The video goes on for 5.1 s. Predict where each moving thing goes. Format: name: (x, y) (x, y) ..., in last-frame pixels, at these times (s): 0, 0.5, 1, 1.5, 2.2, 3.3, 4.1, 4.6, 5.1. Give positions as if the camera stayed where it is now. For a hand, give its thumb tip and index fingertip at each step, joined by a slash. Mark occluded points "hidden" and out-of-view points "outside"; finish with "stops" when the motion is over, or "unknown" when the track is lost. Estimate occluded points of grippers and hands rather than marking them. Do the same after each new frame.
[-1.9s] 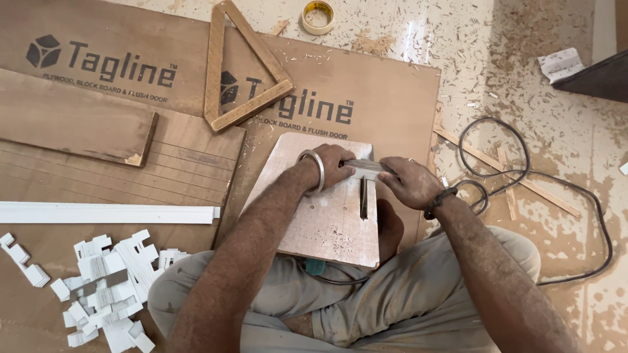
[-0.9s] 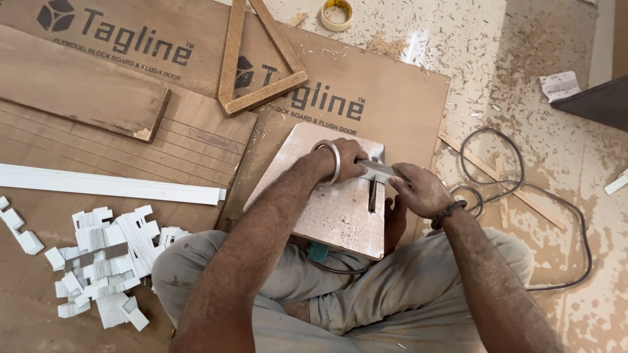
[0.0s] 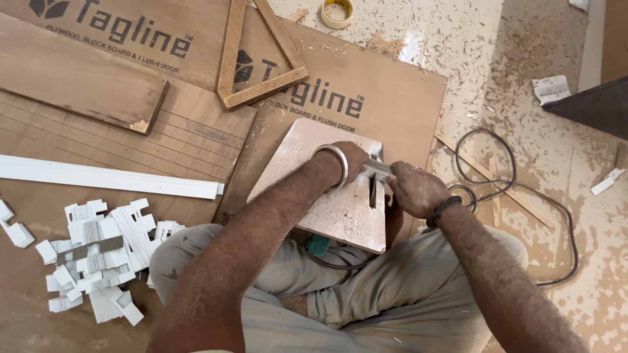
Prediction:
stack of white laminate strips: (378, 170) (377, 170) (376, 172) (378, 178) (375, 207) (316, 328) (333, 317) (383, 275) (381, 152)
left hand: (363, 169)/(358, 168) (364, 169)/(364, 165) (363, 174)/(362, 166) (363, 179)/(363, 170) (362, 206)/(360, 188) (298, 275)/(313, 289) (323, 295)/(317, 284) (361, 287)/(356, 254) (373, 147)/(364, 146)
right hand: (390, 177)/(398, 174) (390, 176)/(400, 177) (389, 179)/(399, 180) (391, 184)/(401, 186) (395, 215)/(398, 212) (332, 322)/outside (351, 317)/(349, 332) (399, 289)/(399, 274) (390, 158)/(404, 159)

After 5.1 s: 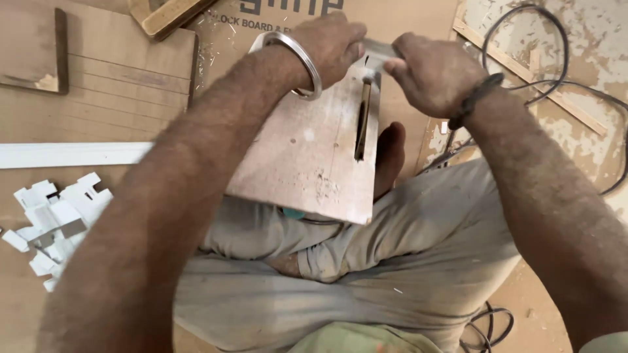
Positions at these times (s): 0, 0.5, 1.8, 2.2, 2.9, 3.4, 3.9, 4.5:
stack of white laminate strips: (377, 53) (366, 67) (372, 87) (372, 88) (373, 90) (373, 95) (374, 101) (373, 109)
left hand: (363, 47)/(352, 46) (350, 65)/(351, 50) (347, 86)/(347, 71) (339, 95)/(347, 74) (340, 96)/(347, 77) (334, 108)/(340, 91) (332, 114)/(341, 99) (336, 114)/(344, 104)
right hand: (390, 62)/(412, 59) (378, 76)/(392, 63) (392, 95)/(398, 85) (391, 95)/(400, 87) (391, 95)/(401, 92) (392, 101)/(399, 96) (392, 105)/(399, 103) (390, 115)/(398, 110)

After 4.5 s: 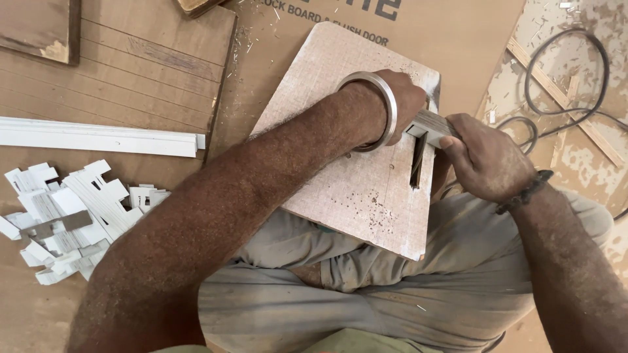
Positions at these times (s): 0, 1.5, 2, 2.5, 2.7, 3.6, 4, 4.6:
stack of white laminate strips: (427, 127) (442, 178) (498, 190) (558, 203) (552, 197) outside (366, 10) (368, 23)
small table saw with plywood top: (353, 143) (353, 143) (353, 143) (345, 84) (310, 77) (296, 93) stops
left hand: (387, 130)/(394, 117) (414, 180)/(411, 148) (488, 139)/(454, 101) (272, 77)/(227, 95) (237, 98)/(204, 123) outside (344, 19)/outside (346, 34)/(334, 16)
right hand: (445, 137)/(449, 129) (459, 197)/(465, 180) (525, 225)/(523, 189) (584, 242)/(572, 203) (581, 236)/(564, 197) outside (398, 14)/outside (400, 27)/(399, 4)

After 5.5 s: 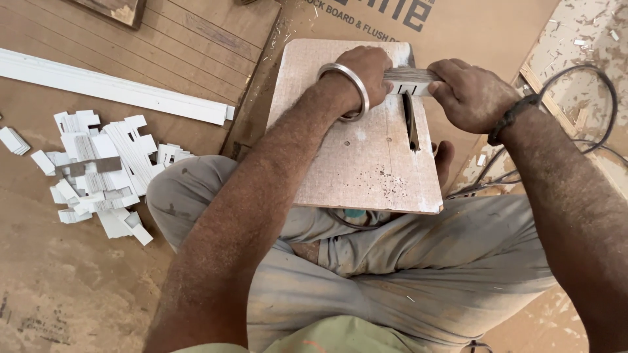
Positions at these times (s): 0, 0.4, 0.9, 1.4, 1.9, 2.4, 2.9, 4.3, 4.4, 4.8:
stack of white laminate strips: (409, 82) (411, 87) (412, 89) (413, 93) (412, 102) (412, 131) (420, 80) (409, 75) (409, 77) (409, 83)
left hand: (392, 89)/(382, 83) (393, 95)/(382, 85) (394, 98)/(380, 88) (395, 103)/(381, 97) (393, 111)/(383, 103) (391, 135)/(385, 130) (390, 89)/(384, 76) (391, 80)/(384, 77) (391, 83)/(384, 77) (390, 89)/(383, 84)
right hand: (437, 87)/(435, 72) (438, 91)/(436, 78) (440, 93)/(437, 82) (442, 97)/(439, 88) (440, 106)/(439, 96) (443, 137)/(439, 123) (451, 88)/(457, 87) (436, 81)/(436, 71) (435, 82)/(437, 71) (437, 89)/(438, 76)

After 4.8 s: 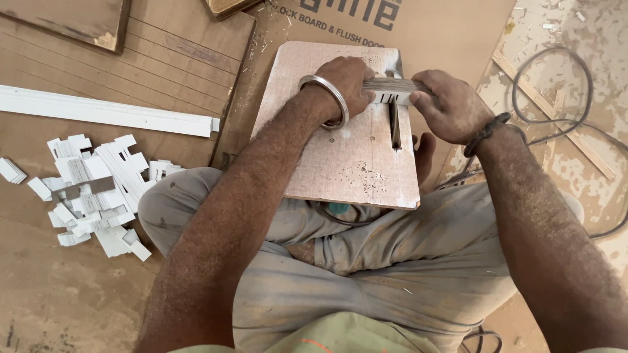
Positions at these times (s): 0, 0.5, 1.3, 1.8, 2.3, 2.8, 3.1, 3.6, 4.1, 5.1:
stack of white laminate strips: (390, 91) (392, 98) (395, 124) (406, 139) (389, 73) (393, 78) (392, 81) (392, 85) (393, 82) (395, 91)
left hand: (371, 99)/(365, 94) (375, 103)/(367, 98) (373, 128)/(372, 119) (378, 148)/(372, 127) (369, 76)/(366, 64) (374, 81)/(371, 75) (374, 85)/(370, 80) (375, 89)/(371, 85) (375, 86)/(372, 82) (377, 95)/(376, 89)
right hand: (416, 96)/(417, 83) (419, 103)/(418, 93) (422, 131)/(420, 122) (435, 147)/(438, 135) (415, 75)/(418, 64) (419, 81)/(419, 70) (417, 84)/(419, 73) (417, 90)/(419, 77) (417, 85)/(420, 75) (420, 96)/(423, 82)

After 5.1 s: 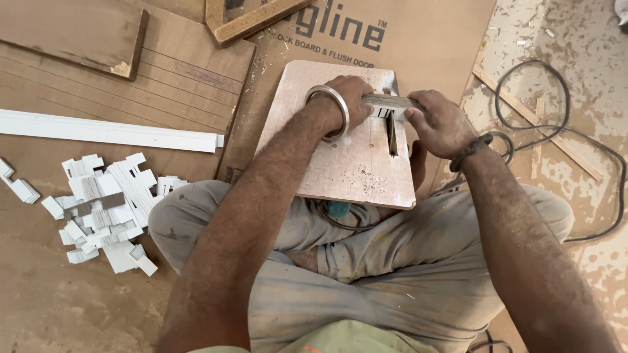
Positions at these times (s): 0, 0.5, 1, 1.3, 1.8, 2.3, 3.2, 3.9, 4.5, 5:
stack of white laminate strips: (387, 107) (384, 98) (384, 99) (383, 99) (384, 102) (386, 108) (387, 105) (389, 100) (386, 104) (390, 120)
right hand: (410, 111)/(411, 98) (407, 101)/(410, 91) (407, 104)/(409, 93) (406, 103)/(409, 92) (408, 106)/(409, 95) (409, 111)/(410, 99) (409, 109)/(411, 96) (411, 103)/(413, 92) (409, 108)/(409, 98) (418, 118)/(416, 112)

